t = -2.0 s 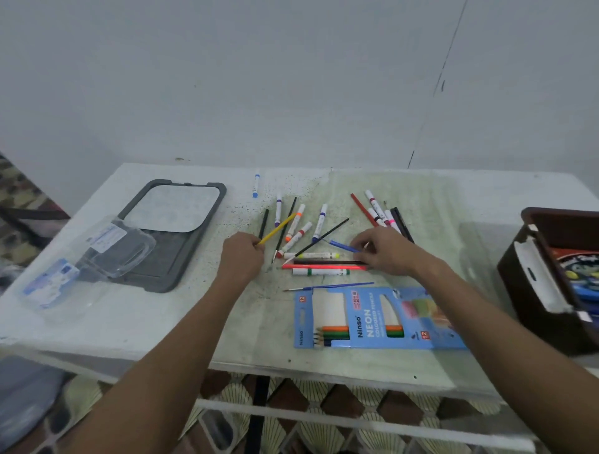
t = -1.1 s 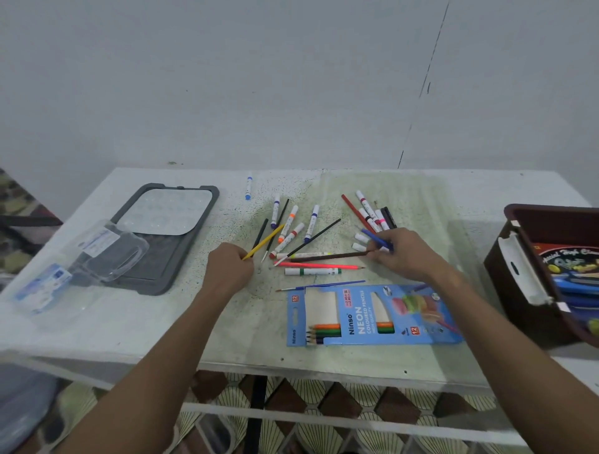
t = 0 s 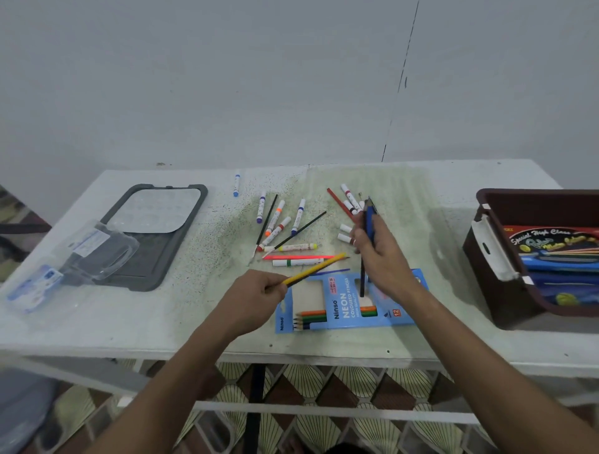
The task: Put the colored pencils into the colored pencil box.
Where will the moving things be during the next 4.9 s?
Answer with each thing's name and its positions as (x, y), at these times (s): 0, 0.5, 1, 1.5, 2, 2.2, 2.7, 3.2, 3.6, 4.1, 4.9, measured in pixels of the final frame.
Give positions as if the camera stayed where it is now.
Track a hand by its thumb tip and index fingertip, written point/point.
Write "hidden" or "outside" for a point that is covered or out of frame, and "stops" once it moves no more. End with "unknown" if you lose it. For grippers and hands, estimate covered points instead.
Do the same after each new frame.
yellow colored pencil: (314, 270) (292, 296) (289, 293) (309, 300) (317, 303) (318, 305) hidden hidden hidden hidden hidden
dark green colored pencil: hidden (286, 292) (289, 291) (307, 292) (317, 300) (317, 301) hidden hidden hidden hidden hidden
blue colored pencil: (369, 223) (339, 270) (340, 280) (337, 281) (347, 277) (356, 261) (350, 277) (335, 281) (329, 292) (282, 301) (300, 303)
brown colored pencil: (362, 267) (348, 278) (337, 286) (336, 287) (361, 273) (372, 267) (350, 281) (336, 284) (331, 287) (283, 296) hidden
left hand: (282, 282)/(290, 293) (260, 294)/(268, 280) (259, 290)/(265, 280) (285, 299)/(302, 278) (309, 301)/(317, 292) (315, 302)/(322, 289) (305, 299)/(309, 291) (323, 285)/(322, 260) (313, 290)/(319, 279) (240, 303)/(246, 294) (321, 293)/(325, 294)
right hand: (358, 227)/(350, 219) (341, 277)/(336, 268) (348, 283)/(337, 269) (345, 286)/(335, 267) (349, 281)/(341, 270) (361, 267)/(358, 271) (354, 282)/(348, 268) (341, 287)/(334, 279) (332, 295)/(329, 277) (336, 312)/(337, 274) (334, 328)/(334, 276)

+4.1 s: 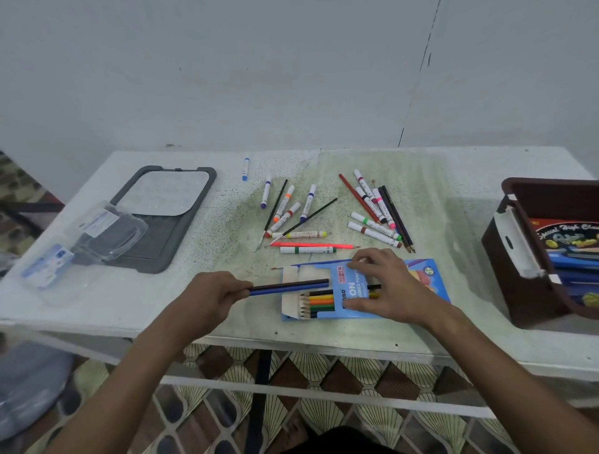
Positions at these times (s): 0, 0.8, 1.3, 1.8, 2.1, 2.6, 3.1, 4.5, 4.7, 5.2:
blue colored pencil: (288, 289) (307, 291) (318, 293) (318, 293) (318, 293) (318, 293) (318, 293) (318, 293) (318, 293) hidden
neon pink-red colored pencil: (314, 245) (314, 245) (327, 245) (339, 246) (342, 249) (339, 246) (350, 205) (360, 214) (359, 182) (358, 249)
dark red colored pencil: (358, 198) (358, 198) (358, 198) (358, 198) (358, 198) (358, 198) (358, 198) (370, 214) (377, 176) (347, 195)
pair of dark colored pencils: (397, 218) (397, 218) (397, 218) (397, 212) (398, 211) (400, 212) (420, 198) (414, 195) (420, 205) (418, 258)
left hand: (246, 289)/(252, 280) (328, 282)/(333, 283) (310, 242)/(317, 234) (330, 240)/(326, 247) (333, 247)/(335, 244) (339, 253)/(338, 248) (346, 206)/(346, 199) (340, 203)/(345, 207) (345, 182)/(349, 180) (355, 238)/(361, 224)
right hand: (343, 303)/(346, 263) (341, 318)/(343, 265) (396, 254)/(390, 247) (408, 237)/(409, 230) (405, 240)/(407, 242) (412, 237)/(410, 238) (430, 207)/(432, 200) (441, 182)/(446, 168) (441, 183)/(443, 170) (413, 224)/(409, 210)

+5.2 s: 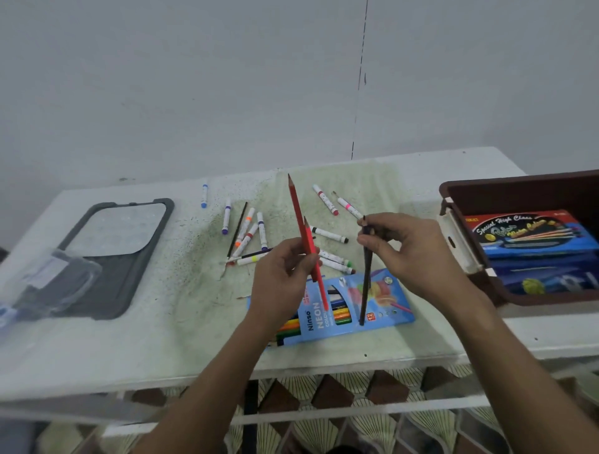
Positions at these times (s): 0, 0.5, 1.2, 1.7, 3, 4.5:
neon pink-red colored pencil: (316, 266) (312, 269) (312, 232) (344, 237) (391, 210) (271, 299)
dark red colored pencil: (299, 215) (296, 221) (306, 212) (314, 221) (390, 218) (247, 274)
pair of dark colored pencils: (366, 271) (368, 242) (363, 232) (358, 231) (401, 229) (310, 276)
left hand: (312, 256)/(315, 242) (309, 256)/(308, 237) (314, 240)/(311, 226) (322, 248)/(322, 238) (366, 226)/(364, 226) (268, 284)/(269, 283)
right hand: (362, 237)/(357, 224) (380, 212)/(378, 194) (359, 222)/(368, 195) (352, 240)/(350, 225) (394, 238)/(390, 227) (319, 282)/(318, 290)

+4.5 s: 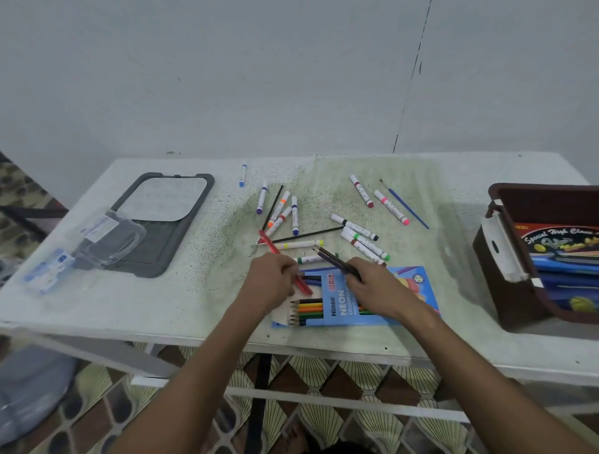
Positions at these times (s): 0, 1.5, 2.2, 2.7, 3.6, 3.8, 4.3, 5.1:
neon pink-red colored pencil: (298, 280) (258, 289) (302, 291) (314, 292) (313, 297) stops
dark red colored pencil: (277, 254) (262, 278) (300, 287) (308, 284) hidden hidden hidden hidden
pair of dark colored pencils: (339, 263) (343, 265) (344, 264) (343, 264) (346, 265) (341, 266) (333, 274) (284, 276)
left hand: (296, 265)/(297, 265) (292, 297)/(305, 265) (296, 294)/(299, 277) (314, 291)/(316, 277) (311, 291)/(306, 280) (306, 282)/(303, 252) (308, 272)/(316, 256) (264, 278)/(267, 265)
right hand: (346, 271)/(345, 278) (348, 275)/(336, 253) (348, 274)/(337, 253) (347, 273)/(338, 259) (348, 274)/(342, 257) (347, 276)/(339, 257) (337, 287)/(332, 259) (334, 326)/(334, 266)

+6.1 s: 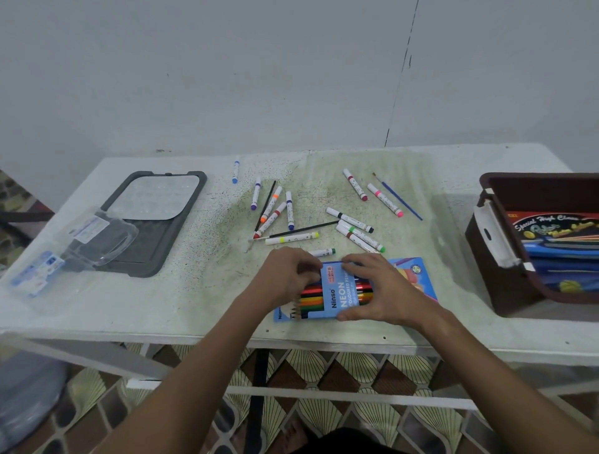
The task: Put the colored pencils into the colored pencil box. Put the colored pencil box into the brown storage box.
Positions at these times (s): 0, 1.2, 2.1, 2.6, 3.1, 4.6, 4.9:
blue colored pencil box: (354, 289) (359, 294) (367, 288) (564, 206) (595, 255) (561, 268) (561, 268)
left hand: (317, 272)/(320, 264) (319, 300)/(317, 278) (334, 316)/(332, 250) (524, 253)/(495, 178) (591, 285)/(554, 223) (475, 204)/(473, 191) (309, 190)/(310, 179)
right hand: (335, 316)/(337, 262) (376, 329)/(383, 269) (399, 330)/(406, 259) outside outside (514, 197)/(509, 184) (331, 185)/(330, 176)

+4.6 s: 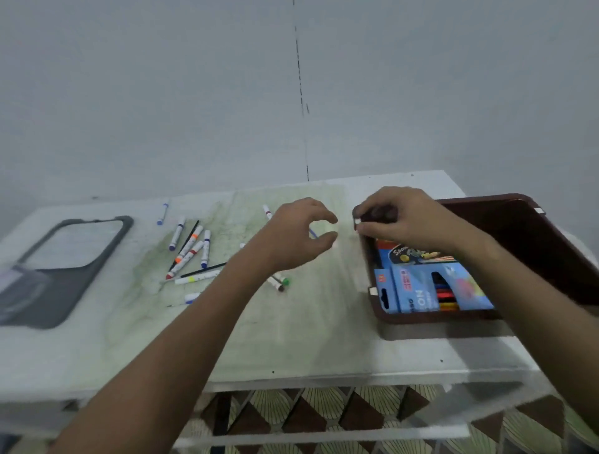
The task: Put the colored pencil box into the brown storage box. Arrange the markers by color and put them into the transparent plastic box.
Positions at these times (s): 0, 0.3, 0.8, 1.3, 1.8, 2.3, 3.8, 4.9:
transparent plastic box: hidden hidden outside outside (5, 275) (168, 243) (222, 356) (229, 345)
left hand: (332, 235)/(333, 223) (189, 232)/(193, 221) outside outside outside (118, 210)/(138, 216) (174, 365)/(168, 314) (174, 343)/(174, 328)
right hand: (357, 227)/(356, 215) (201, 227)/(203, 219) (22, 290)/(35, 272) outside/(28, 265) (35, 240)/(64, 230) (211, 201)/(213, 223) (268, 373)/(276, 332) (279, 337)/(280, 306)

